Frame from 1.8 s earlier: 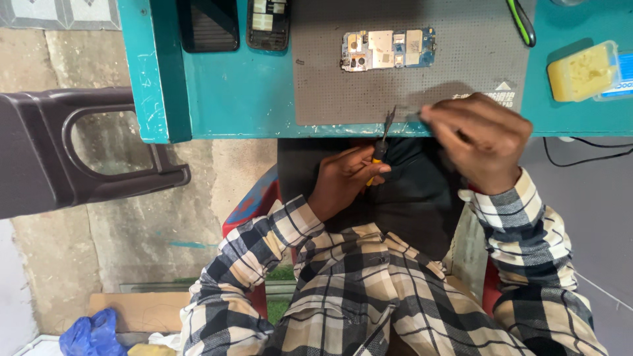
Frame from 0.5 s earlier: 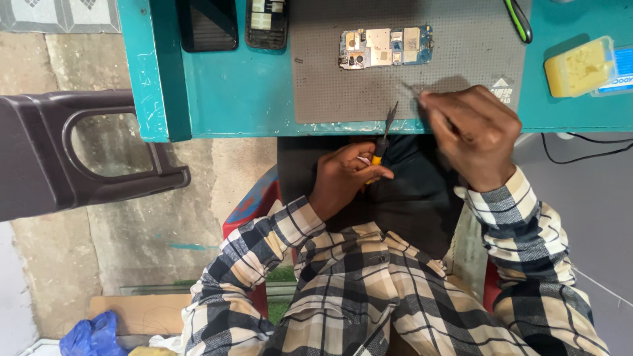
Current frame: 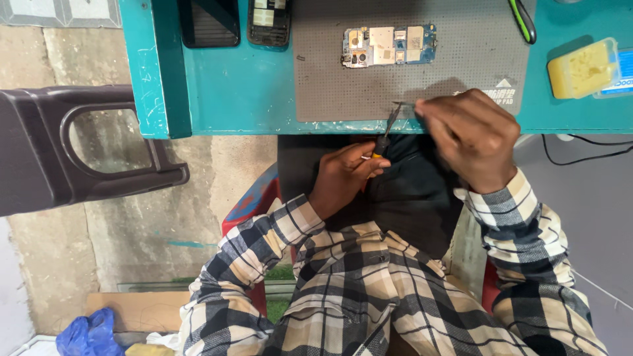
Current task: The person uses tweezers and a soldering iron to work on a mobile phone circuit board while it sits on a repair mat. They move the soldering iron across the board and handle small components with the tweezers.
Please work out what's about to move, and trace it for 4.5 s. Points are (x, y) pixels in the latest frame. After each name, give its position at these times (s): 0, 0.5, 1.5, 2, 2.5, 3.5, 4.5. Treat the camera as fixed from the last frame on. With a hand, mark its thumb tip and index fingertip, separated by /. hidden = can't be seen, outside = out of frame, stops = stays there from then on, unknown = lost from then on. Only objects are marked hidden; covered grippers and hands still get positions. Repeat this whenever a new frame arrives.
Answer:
small metal scalpel blade: (407, 104) (411, 109) (414, 88) (417, 92) (404, 109) (429, 90) (417, 98)
right hand: (427, 105)/(425, 100) (430, 110)/(428, 105) (433, 100)/(429, 96) (435, 104)/(434, 101) (428, 112)/(424, 105) (449, 107)/(449, 95) (431, 105)/(433, 101)

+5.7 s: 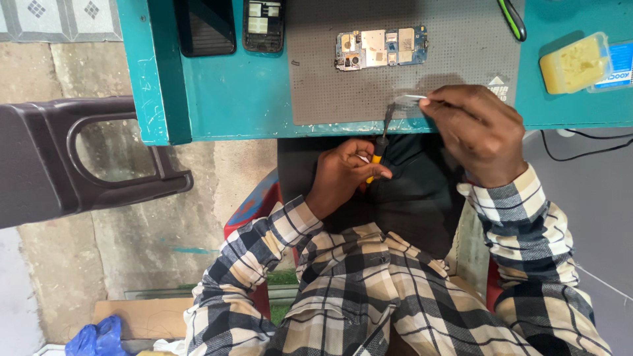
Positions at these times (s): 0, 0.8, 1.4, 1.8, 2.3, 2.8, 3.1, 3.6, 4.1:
yellow-handled soldering iron: (379, 147) (382, 148) (386, 152) (385, 143) (385, 142) (386, 142) (386, 143) (393, 140) (410, 123)
small metal scalpel blade: (412, 97) (417, 95) (485, 66) (559, 55) (610, 48) (554, 61) (551, 66) (539, 72) (539, 72)
left hand: (387, 172)/(374, 155) (389, 173)/(376, 156) (391, 174)/(380, 161) (391, 164)/(382, 149) (392, 164)/(381, 151) (393, 164)/(383, 152) (393, 165)/(383, 153) (395, 165)/(391, 151) (393, 161)/(392, 140)
right hand: (427, 105)/(430, 104) (434, 102)/(435, 92) (520, 77)/(521, 66) (582, 58)/(592, 49) (627, 74)/outside (574, 78)/(586, 69) (556, 85)/(570, 81) (412, 149)/(391, 143) (412, 127)/(406, 112)

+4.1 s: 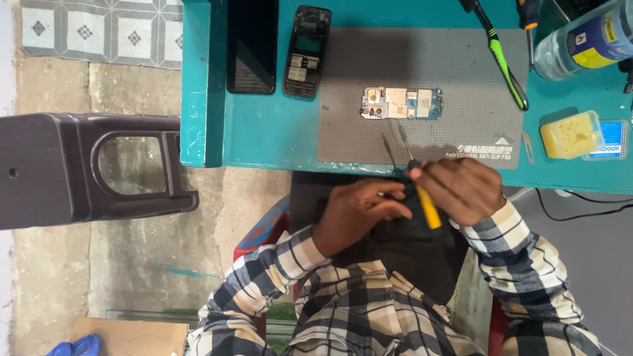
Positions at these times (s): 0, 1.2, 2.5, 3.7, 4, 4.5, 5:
yellow-handled soldering iron: (417, 178) (422, 145) stops
left hand: (401, 210)/(400, 190) (354, 138)/(356, 127) (354, 138)/(358, 125) (354, 138)/(357, 126) (354, 138)/(357, 125) (354, 137)/(357, 126) (371, 127)/(371, 106)
right hand: (418, 180)/(415, 168) (419, 149)/(423, 132) stops

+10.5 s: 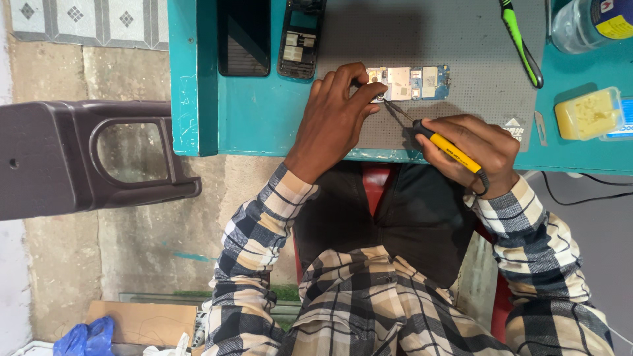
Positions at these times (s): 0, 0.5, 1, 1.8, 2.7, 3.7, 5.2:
left hand: (378, 111)/(382, 88) (379, 110)/(382, 88) (377, 105)/(381, 87) (379, 107)/(381, 90) (374, 103)/(374, 100) (381, 100)/(378, 93) (381, 101)/(379, 92)

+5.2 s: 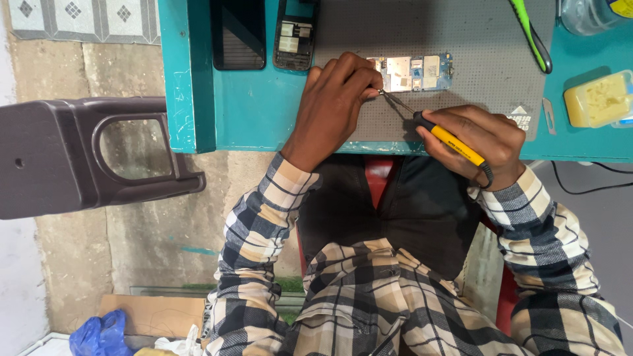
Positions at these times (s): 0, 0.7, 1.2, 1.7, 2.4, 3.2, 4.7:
yellow-handled soldering iron: (427, 124) (428, 123) (434, 117) (440, 121) (430, 126) stops

